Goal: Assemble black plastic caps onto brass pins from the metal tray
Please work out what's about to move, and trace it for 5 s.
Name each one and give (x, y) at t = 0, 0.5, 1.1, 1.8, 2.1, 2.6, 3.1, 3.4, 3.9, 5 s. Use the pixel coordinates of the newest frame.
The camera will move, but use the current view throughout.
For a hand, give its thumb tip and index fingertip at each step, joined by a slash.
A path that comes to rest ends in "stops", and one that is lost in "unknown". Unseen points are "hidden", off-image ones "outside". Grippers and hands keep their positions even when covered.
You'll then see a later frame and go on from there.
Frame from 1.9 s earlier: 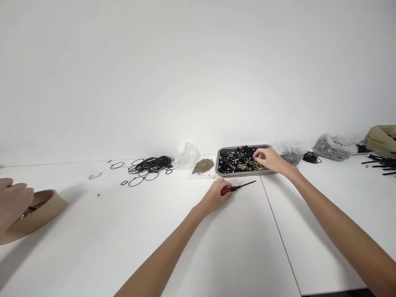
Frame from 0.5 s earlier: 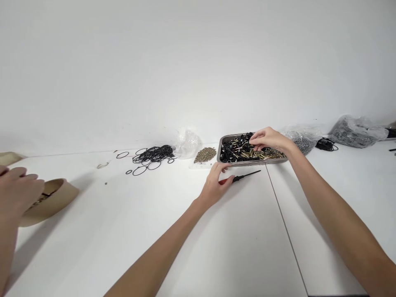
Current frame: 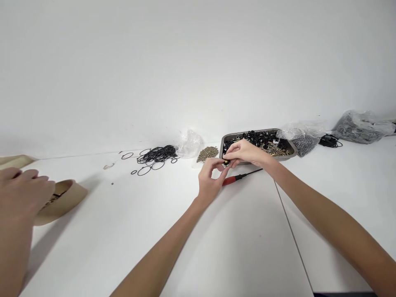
black cap with brass pin: (226, 161) (204, 157) (202, 168) (209, 172) (209, 172) (209, 172) (209, 172) (209, 172) (209, 172) hidden
left hand: (228, 165)/(224, 162) (204, 155)/(202, 154) (203, 163)/(201, 164) (219, 162)/(215, 152) (225, 166)/(221, 158) (221, 164)/(219, 160) (220, 165)/(218, 157) (220, 165)/(218, 156) (227, 166)/(222, 157) (220, 161)/(217, 153)
right hand: (222, 157)/(226, 158) (229, 134)/(227, 144) (241, 155)/(239, 156) (227, 153)/(226, 153) (221, 160)/(219, 160) (239, 148)/(237, 147) (252, 157)/(246, 155) (248, 150)/(245, 151) (222, 145)/(220, 145) (223, 153)/(220, 152)

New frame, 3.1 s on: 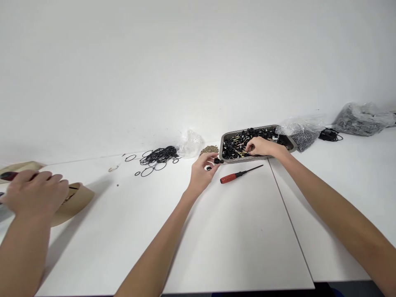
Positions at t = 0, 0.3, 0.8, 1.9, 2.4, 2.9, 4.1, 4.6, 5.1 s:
black plastic cap: (217, 161) (217, 161) (223, 162) (217, 158) (211, 158) (211, 165) (214, 168) (211, 169) (207, 170)
brass pin: hidden hidden (223, 150) (221, 153) (216, 154) (218, 174) (217, 176) hidden hidden
left hand: (220, 163)/(218, 156) (221, 163)/(219, 155) (227, 164)/(222, 155) (221, 159)/(217, 152) (220, 160)/(216, 151) (220, 165)/(220, 164) (213, 162)/(216, 165) (229, 164)/(226, 165) (225, 163)/(220, 155)
right hand: (252, 154)/(246, 152) (248, 147)/(245, 149) (221, 143)/(220, 143) (223, 152)/(220, 151) (220, 159)/(210, 150) (233, 146)/(228, 140) (257, 147)/(254, 148) (219, 166)/(215, 156) (251, 152)/(255, 153)

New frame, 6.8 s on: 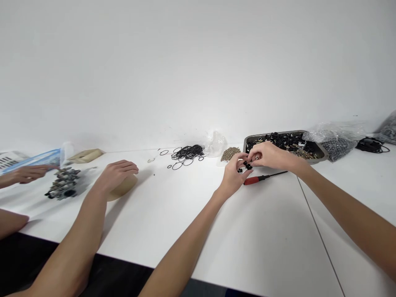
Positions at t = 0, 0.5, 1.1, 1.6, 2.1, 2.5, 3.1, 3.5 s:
black plastic cap: (247, 165) (234, 159) (223, 167) (225, 166) hidden hidden hidden hidden
brass pin: (248, 159) (237, 168) (226, 176) (226, 177) hidden hidden hidden hidden
left hand: (253, 169)/(248, 157) (240, 161)/(238, 158) (231, 169)/(228, 170) (230, 161)/(233, 162) (248, 161)/(243, 159) (246, 162)/(241, 159) (249, 165)/(242, 157) (250, 167)/(244, 157)
right hand: (253, 162)/(249, 165) (254, 149)/(251, 148) (269, 147)/(265, 147) (260, 154)/(259, 155) (246, 156)/(244, 156) (273, 150)/(271, 151) (274, 152)/(272, 153) (255, 155)/(251, 159)

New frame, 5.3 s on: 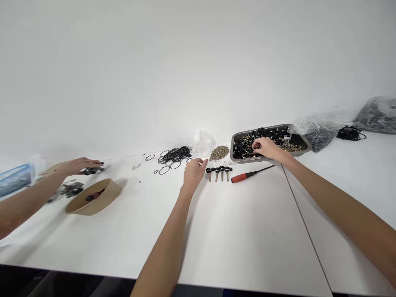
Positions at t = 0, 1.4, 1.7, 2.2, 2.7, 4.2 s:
left hand: (207, 158)/(206, 166) (231, 165)/(232, 161) (231, 165)/(233, 162) (230, 164)/(232, 161) (230, 165)/(233, 162) (239, 166)/(237, 160)
right hand: (255, 151)/(252, 150) (262, 145)/(256, 144) (250, 153)/(247, 151) (255, 148)/(252, 148) (260, 145)/(254, 143) (234, 149)/(232, 151)

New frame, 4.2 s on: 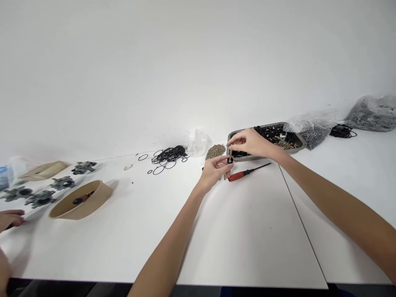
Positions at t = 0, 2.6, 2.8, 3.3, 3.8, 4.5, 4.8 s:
black plastic cap: (230, 160) (204, 170) stops
brass pin: (230, 153) (202, 179) stops
left hand: (236, 164)/(234, 159) (203, 156)/(205, 156) (227, 160)/(222, 151) (232, 162)/(226, 161) (236, 165)/(229, 160) stops
right hand: (231, 147)/(228, 149) (260, 146)/(256, 145) (241, 148)/(240, 147) (252, 152)/(252, 152) (257, 140)/(256, 140) (255, 152)/(253, 150) (259, 151)/(256, 152)

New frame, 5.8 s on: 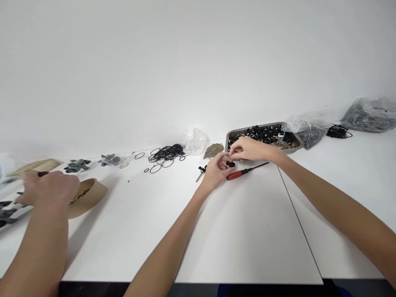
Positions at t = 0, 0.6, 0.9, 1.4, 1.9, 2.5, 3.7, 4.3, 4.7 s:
black plastic cap: (231, 163) (204, 166) (195, 167) (199, 167) (197, 168) (194, 170) stops
brass pin: (230, 158) (205, 170) (196, 175) hidden hidden (192, 178) stops
brass pin: hidden hidden hidden hidden hidden (232, 152) (228, 158) (223, 155) hidden
black plastic cap: hidden hidden hidden hidden hidden hidden (234, 158) (222, 158) (184, 158)
left hand: (237, 168)/(232, 157) (205, 153)/(204, 153) (198, 164)/(197, 168) (207, 167)/(205, 168) (208, 162)/(203, 168) (233, 162)/(231, 156) (230, 156)/(224, 157) (231, 159)/(229, 155) (188, 158)/(191, 155)
right hand: (234, 158)/(234, 162) (239, 146)/(236, 145) (250, 137)/(248, 139) (250, 148)/(249, 150) (253, 155)/(251, 155) (237, 148)/(239, 149) (238, 165)/(230, 161) (221, 155)/(221, 147) (250, 136)/(249, 138)

